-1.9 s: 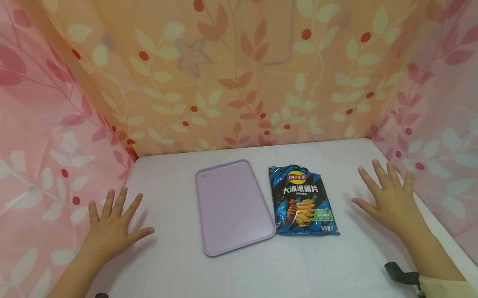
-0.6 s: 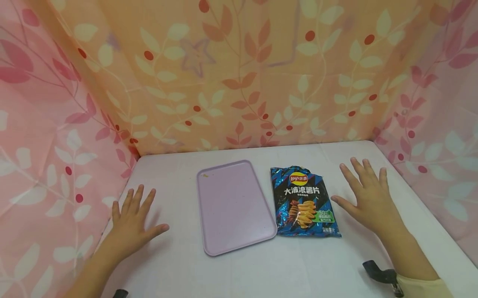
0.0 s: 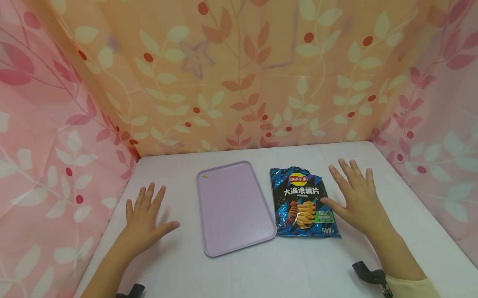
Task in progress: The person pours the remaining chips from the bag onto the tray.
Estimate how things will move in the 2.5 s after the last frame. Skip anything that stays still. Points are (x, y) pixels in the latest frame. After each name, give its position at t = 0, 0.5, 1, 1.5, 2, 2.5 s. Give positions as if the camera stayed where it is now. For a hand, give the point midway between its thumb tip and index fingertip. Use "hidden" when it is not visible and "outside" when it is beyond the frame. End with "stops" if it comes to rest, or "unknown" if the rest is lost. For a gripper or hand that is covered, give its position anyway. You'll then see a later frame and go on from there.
left hand: (169, 208) (181, 207) (189, 208) (192, 210) (194, 218) (198, 225)

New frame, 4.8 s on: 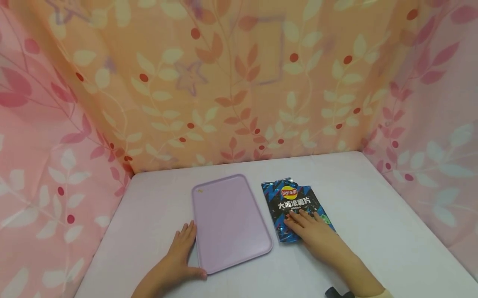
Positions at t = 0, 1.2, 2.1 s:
blue Lay's chip bag: (294, 209) (289, 204) (285, 202)

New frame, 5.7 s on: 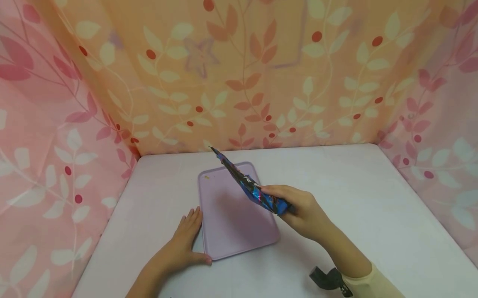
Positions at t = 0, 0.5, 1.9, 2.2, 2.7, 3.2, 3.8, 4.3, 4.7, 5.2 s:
blue Lay's chip bag: (251, 187) (253, 187) (262, 191) (261, 192) (265, 189) (265, 188) (262, 186) (255, 181) (252, 183) (253, 174)
right hand: (270, 200) (271, 196) (277, 187) (275, 188) (283, 182) (287, 182) (287, 177) (279, 170) (275, 168) (278, 162)

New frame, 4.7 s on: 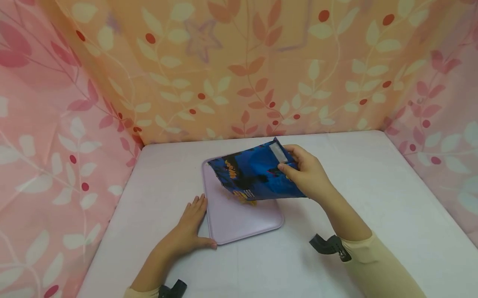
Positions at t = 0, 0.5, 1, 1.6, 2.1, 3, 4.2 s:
blue Lay's chip bag: (255, 172) (257, 162) (257, 164) (249, 164) stops
right hand: (279, 157) (282, 150) (280, 149) (269, 151) (274, 147) (269, 147) (271, 144)

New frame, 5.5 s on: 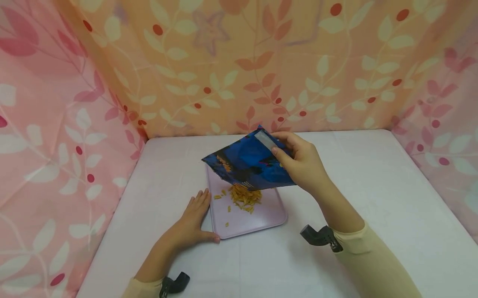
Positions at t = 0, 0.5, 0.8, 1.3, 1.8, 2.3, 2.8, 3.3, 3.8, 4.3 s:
blue Lay's chip bag: (249, 162) (251, 161) (252, 159) (260, 151) (267, 151) (277, 159) (289, 161) (295, 157) (296, 155) (299, 156)
right hand: (273, 141) (276, 139) (279, 138) (291, 132) (307, 134) (317, 145) (330, 148) (336, 146) (331, 149) (328, 150)

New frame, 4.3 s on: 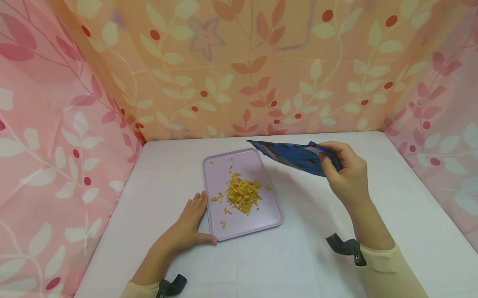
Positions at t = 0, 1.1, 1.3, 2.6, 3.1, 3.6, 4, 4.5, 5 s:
blue Lay's chip bag: (294, 156) (294, 157) (293, 158) (290, 165) (290, 169) stops
right hand: (322, 151) (313, 157) (310, 158) (299, 178) (295, 188) (294, 191) stops

